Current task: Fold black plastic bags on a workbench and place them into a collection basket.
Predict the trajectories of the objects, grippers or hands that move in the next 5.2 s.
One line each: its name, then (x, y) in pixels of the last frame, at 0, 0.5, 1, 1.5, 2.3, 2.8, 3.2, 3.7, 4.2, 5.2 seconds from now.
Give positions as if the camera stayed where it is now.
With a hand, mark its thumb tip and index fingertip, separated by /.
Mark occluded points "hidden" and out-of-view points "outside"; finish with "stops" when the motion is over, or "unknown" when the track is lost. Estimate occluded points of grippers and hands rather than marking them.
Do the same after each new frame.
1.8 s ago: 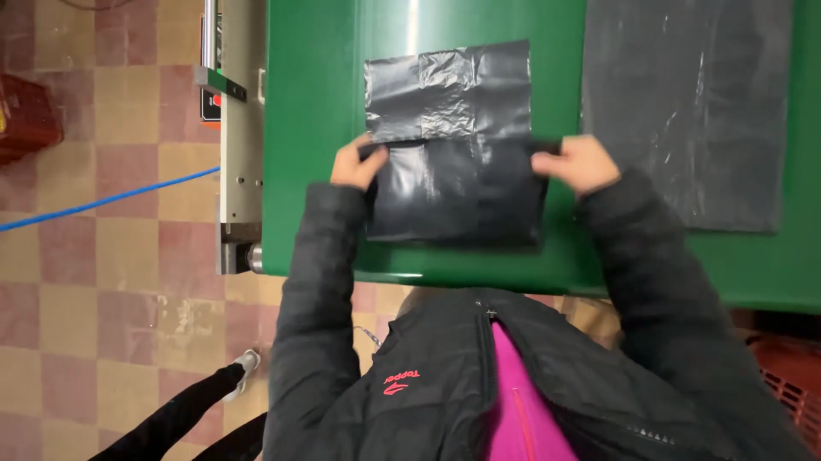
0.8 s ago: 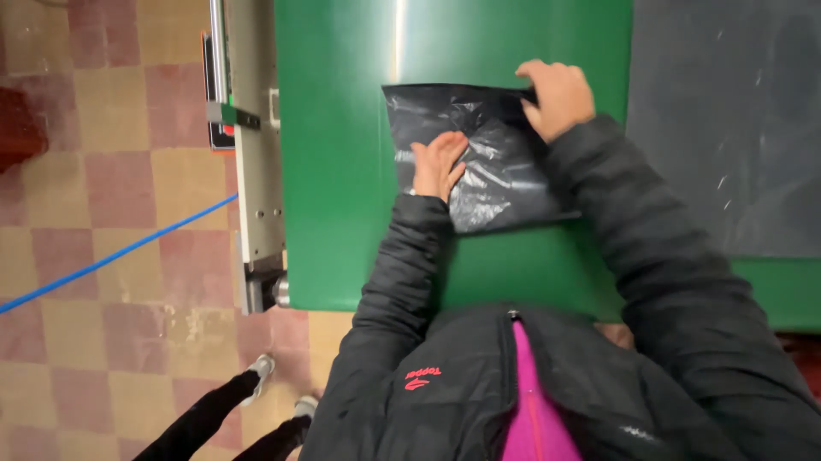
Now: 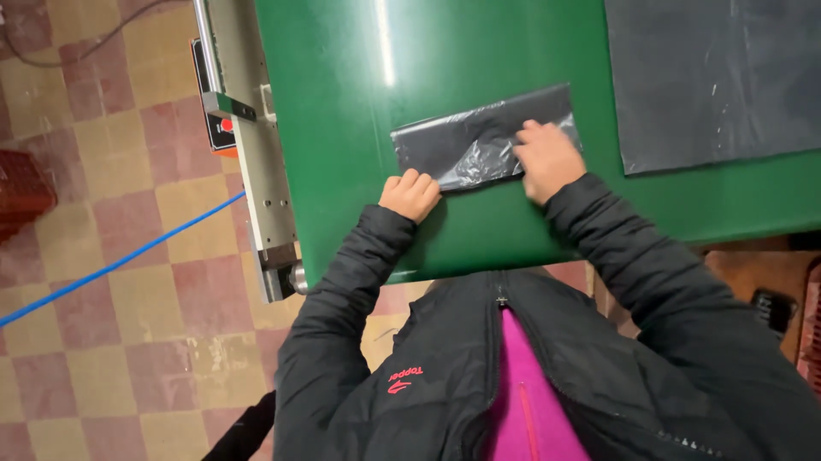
black plastic bag: (485, 141) (518, 154) (481, 164) (479, 163) (479, 163) (479, 163) (479, 163) (479, 163) (479, 163) (514, 179)
black plastic bag: (716, 77) (716, 77) (716, 77) outside (659, 76) (662, 79) (686, 116) (713, 116) (714, 123) (493, 154)
left hand: (436, 193)/(433, 188) (482, 146)/(480, 147) (530, 152)/(519, 131) (723, 158)/(722, 122) (593, 9)/(578, 7) (602, 64)/(631, 71) (567, 102)/(579, 99) (657, 184)/(652, 177) (692, 106)/(668, 103) (461, 134)/(442, 134)
right hand: (524, 165)/(514, 153) (541, 181)/(532, 169) (802, 112)/outside outside outside outside (748, 139)/(748, 128) (680, 192)/(674, 158) (744, 142)/(719, 137) (514, 166)/(515, 152)

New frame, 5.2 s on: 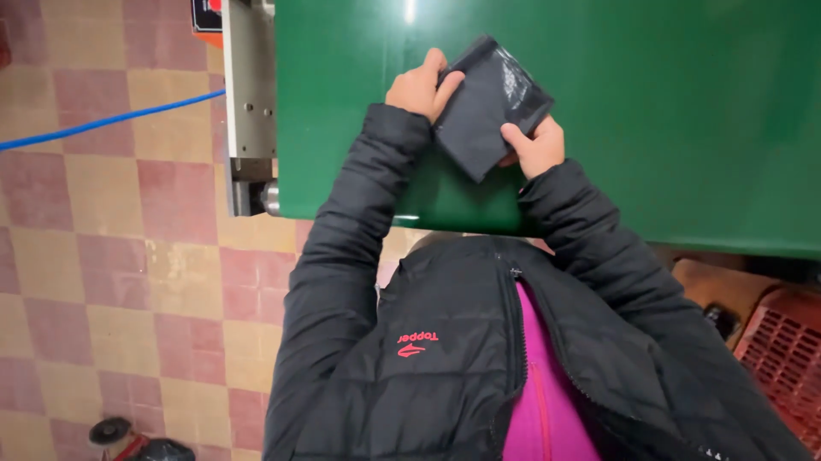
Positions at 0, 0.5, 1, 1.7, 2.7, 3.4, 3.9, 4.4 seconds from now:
black plastic bag: (505, 139) (521, 152) (739, 282) (785, 339) hidden hidden hidden hidden
black plastic bag: (491, 108) (525, 154) (738, 278) (784, 339) hidden hidden hidden hidden
left hand: (463, 74)/(442, 69) (517, 126)/(500, 90) (726, 272)/(783, 275) (712, 282)/(725, 270) (486, 217)/(467, 213) (478, 155)/(462, 98) (470, 139)/(467, 109) (483, 150)/(457, 96)
right hand: (509, 125)/(514, 110) (526, 168)/(575, 145) (724, 291)/(766, 274) (788, 366)/(797, 368) (539, 163)/(542, 150) (535, 75)/(535, 79) (476, 102)/(501, 99) (483, 69)/(481, 93)

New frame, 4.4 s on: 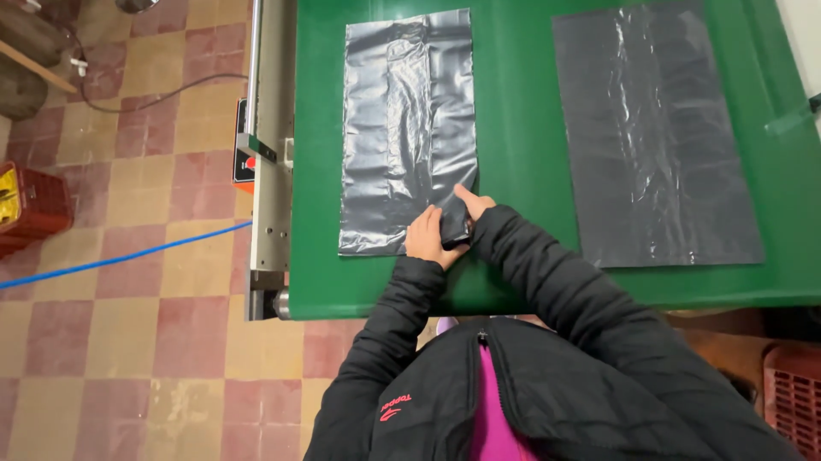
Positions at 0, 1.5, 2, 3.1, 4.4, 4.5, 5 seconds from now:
black plastic bag: (408, 134) (469, 153) (459, 162) (481, 207) (437, 211) stops
black plastic bag: (654, 134) (654, 134) (654, 134) (654, 134) (657, 152) (658, 153) (604, 136)
left hand: (466, 247)/(438, 208) (397, 127)/(388, 126) (389, 155)/(427, 159) (454, 198)/(445, 202) (616, 256)/(613, 248) (615, 231)/(609, 224) (560, 71)/(549, 71)
right hand: (457, 188)/(459, 207) (501, 121)/(508, 92) (501, 140)/(497, 132) (502, 216)/(494, 216) (780, 255)/(757, 240) (783, 243)/(762, 226) (664, 72)/(681, 62)

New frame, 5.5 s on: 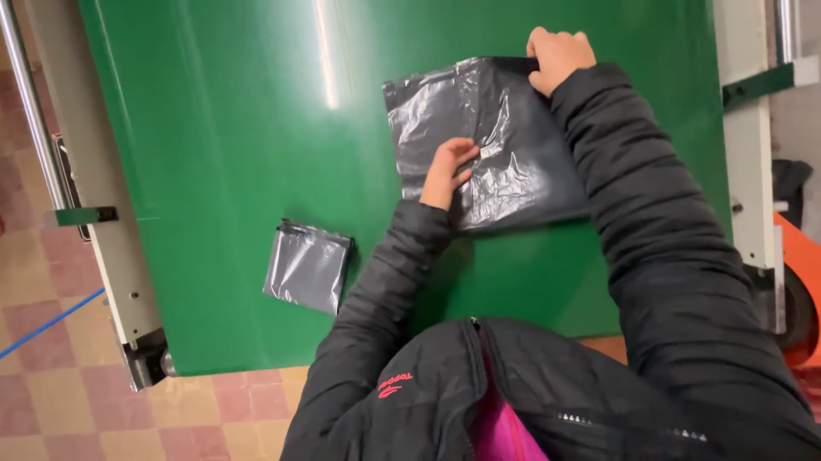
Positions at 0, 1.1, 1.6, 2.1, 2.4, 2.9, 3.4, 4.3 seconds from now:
black plastic bag: (309, 266) (309, 266) (309, 266) (309, 266) (341, 255) (342, 272) outside hidden
black plastic bag: (485, 147) (508, 198) (539, 189) (417, 190) (396, 196) (364, 205) (765, 370) hidden
left hand: (454, 154)/(466, 142) (485, 228)/(484, 241) (514, 197)/(497, 182) (314, 278)/(299, 271) (295, 246)/(281, 247) (328, 268)/(314, 256) (531, 423)/(537, 426) (511, 355)/(491, 361)
right hand: (536, 85)/(539, 70) (502, 272)/(493, 256) (550, 242)/(543, 224) (377, 274)/(380, 254) (336, 272)/(345, 252) (348, 303)/(361, 263) outside unknown

